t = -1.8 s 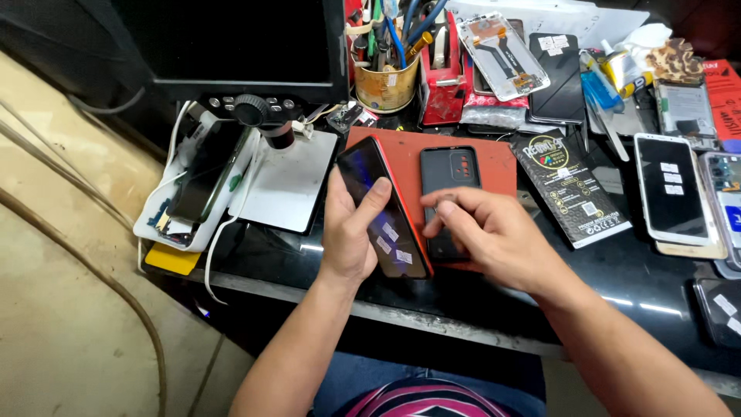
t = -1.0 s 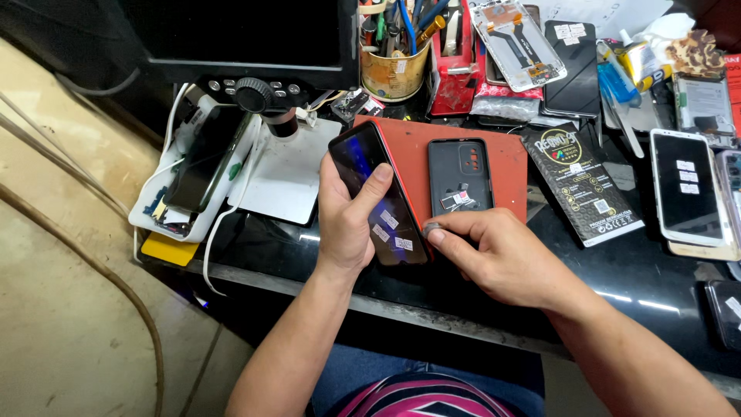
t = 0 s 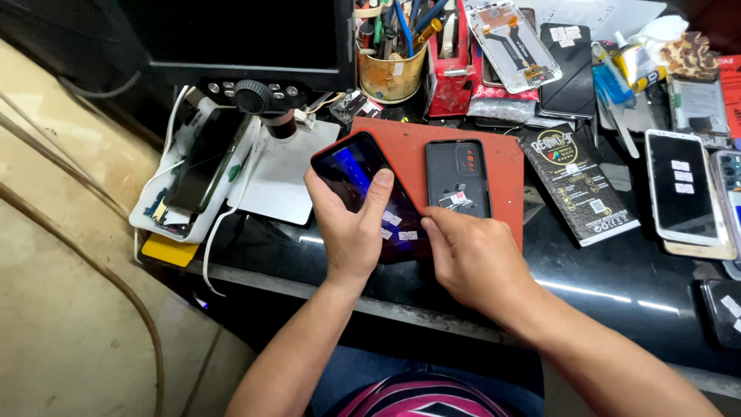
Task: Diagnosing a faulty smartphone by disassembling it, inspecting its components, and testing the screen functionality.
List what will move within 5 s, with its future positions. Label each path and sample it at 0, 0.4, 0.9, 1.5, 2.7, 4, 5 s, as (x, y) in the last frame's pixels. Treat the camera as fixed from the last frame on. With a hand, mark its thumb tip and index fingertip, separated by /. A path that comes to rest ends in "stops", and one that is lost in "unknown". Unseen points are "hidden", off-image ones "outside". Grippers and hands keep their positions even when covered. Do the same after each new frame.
red smartphone with white stickers: (373, 197) (374, 196) (391, 161) (398, 158) (408, 181) (408, 186) (418, 189)
small thin pry pick: (423, 215) (425, 209) (458, 161) (442, 166) (454, 173) hidden hidden
left hand: (391, 175)/(342, 153) (397, 173)/(348, 157) (415, 129)/(380, 111) (421, 133)/(379, 102) (433, 157)/(403, 122) (430, 161)/(387, 129) (451, 180)/(400, 151)
right hand: (429, 221)/(422, 216) (427, 219)/(424, 215) (459, 170)/(438, 166) (443, 170)/(428, 163) (457, 179)/(435, 174) (467, 181)/(451, 174) (464, 167)/(457, 153)

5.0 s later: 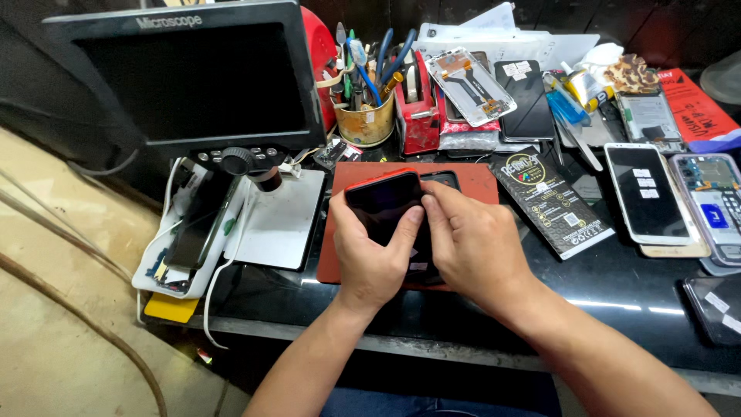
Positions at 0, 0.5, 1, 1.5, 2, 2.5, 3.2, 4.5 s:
red smartphone with white stickers: (391, 224) (397, 232) (388, 244) (384, 237) (384, 233) (384, 232) (386, 221) (408, 205)
left hand: (419, 213)/(372, 192) (417, 210)/(376, 186) (397, 205)/(387, 197) (397, 209)/(380, 196) (398, 212)/(380, 193) (406, 227)/(377, 207) (427, 238)/(353, 175) (417, 217)/(404, 159)
right hand: (430, 200)/(423, 188) (434, 198)/(411, 193) (444, 204)/(415, 196) (436, 213)/(408, 207) (437, 216)/(411, 214) (440, 219)/(427, 207) (435, 218)/(424, 214) (433, 187)/(424, 178)

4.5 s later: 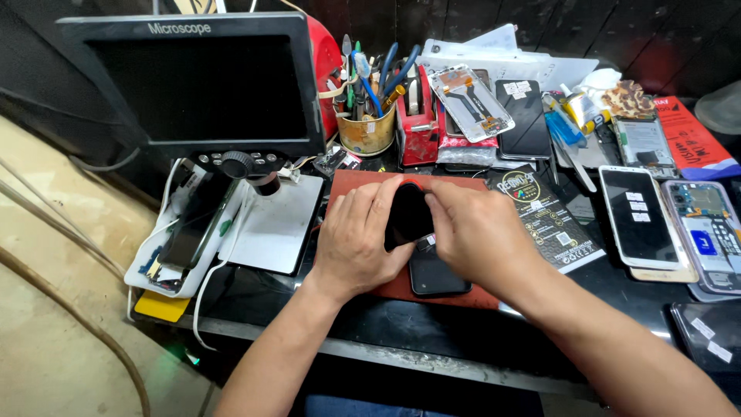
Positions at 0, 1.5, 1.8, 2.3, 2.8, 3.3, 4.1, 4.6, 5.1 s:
red smartphone with white stickers: (403, 217) (385, 239) (380, 240) (373, 235) (383, 199) (364, 202) (359, 204) (359, 207) (370, 206)
small thin pry pick: hidden (434, 216) (439, 219) (447, 223) (454, 227) (417, 241) (409, 239) (407, 237) hidden
left hand: (411, 229)/(401, 172) (403, 256)/(416, 205) (397, 256)/(424, 210) (396, 247)/(415, 198) (387, 225)/(333, 203) (358, 176)/(344, 168) (353, 178)/(334, 167) (360, 181)/(338, 167) (361, 183)/(336, 176)
right hand: (428, 200)/(420, 191) (440, 217)/(420, 222) (446, 227)/(445, 231) (430, 244)/(416, 208) (418, 210)/(430, 239) (430, 232)/(401, 222) (417, 234)/(408, 241) (416, 233)/(406, 237) (398, 251)/(411, 221)

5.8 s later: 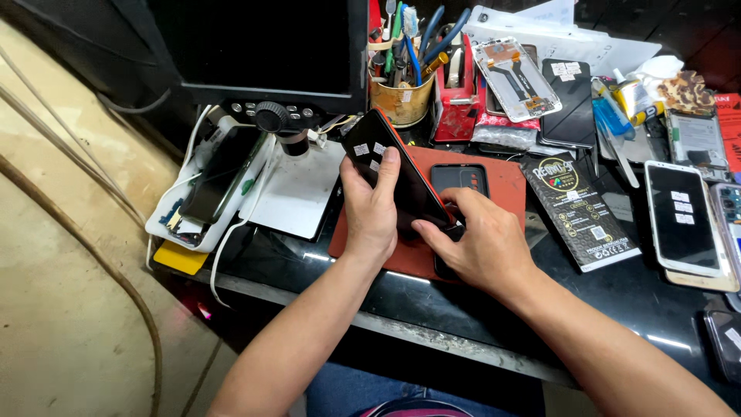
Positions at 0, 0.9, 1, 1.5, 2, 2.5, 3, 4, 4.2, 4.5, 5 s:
red smartphone with white stickers: (397, 175) (393, 173) (393, 175) (397, 183) (412, 179) (435, 194) (438, 201) (418, 187) (424, 187) (423, 182) (435, 203)
black phone case: (461, 220) (461, 220) (461, 220) (461, 220) (461, 220) (461, 220) (461, 220) (461, 220) (466, 226) (497, 246) (495, 251)
left hand: (393, 147)/(367, 140) (400, 151)/(369, 137) (404, 153)/(364, 140) (410, 159)/(367, 136) (412, 172)/(379, 140) (442, 208)/(404, 145) (455, 226)/(395, 132) (421, 194)/(394, 143) (417, 188)/(419, 150) (409, 168)/(424, 159) (425, 202)/(433, 186)
right hand: (420, 224)/(439, 199) (447, 213)/(435, 206) (446, 210)/(437, 203) (449, 215)/(435, 204) (446, 248)/(435, 214) (478, 268)/(468, 239) (475, 262)/(468, 210) (492, 286)/(495, 260) (489, 291)/(491, 283) (474, 309)/(485, 304) (529, 247)/(526, 235)

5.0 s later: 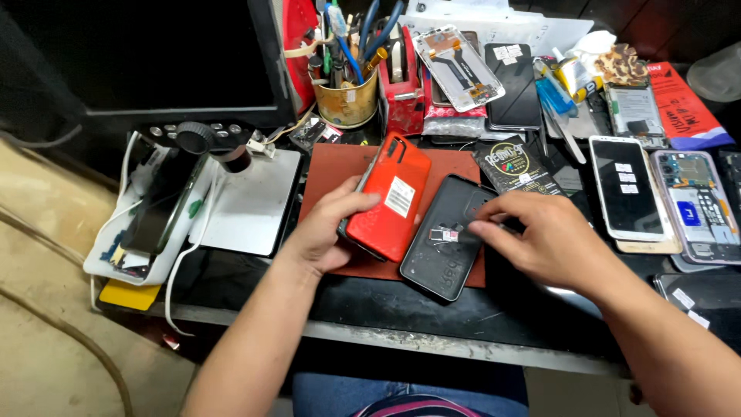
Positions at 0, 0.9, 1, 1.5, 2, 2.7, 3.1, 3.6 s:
red smartphone with white stickers: (387, 197) (379, 196) (377, 195) (376, 196) (374, 198) (415, 187) (418, 188) (401, 202)
black phone case: (448, 237) (429, 234) (428, 233) (425, 253) (441, 271) (443, 269) (425, 263) (425, 263)
left hand: (373, 198)/(382, 180) (389, 241)/(365, 174) (382, 233)/(363, 169) (347, 216)/(353, 180) (348, 253)/(325, 180) (444, 343)/(429, 292) (389, 234)/(378, 164) (367, 242)/(367, 184)
right hand: (479, 229)/(475, 218) (476, 207)/(499, 208) (473, 195)/(489, 194) (451, 199)/(447, 193) (425, 176)/(412, 158) (489, 234)/(470, 210) (479, 183)/(475, 154) (446, 178)/(446, 155)

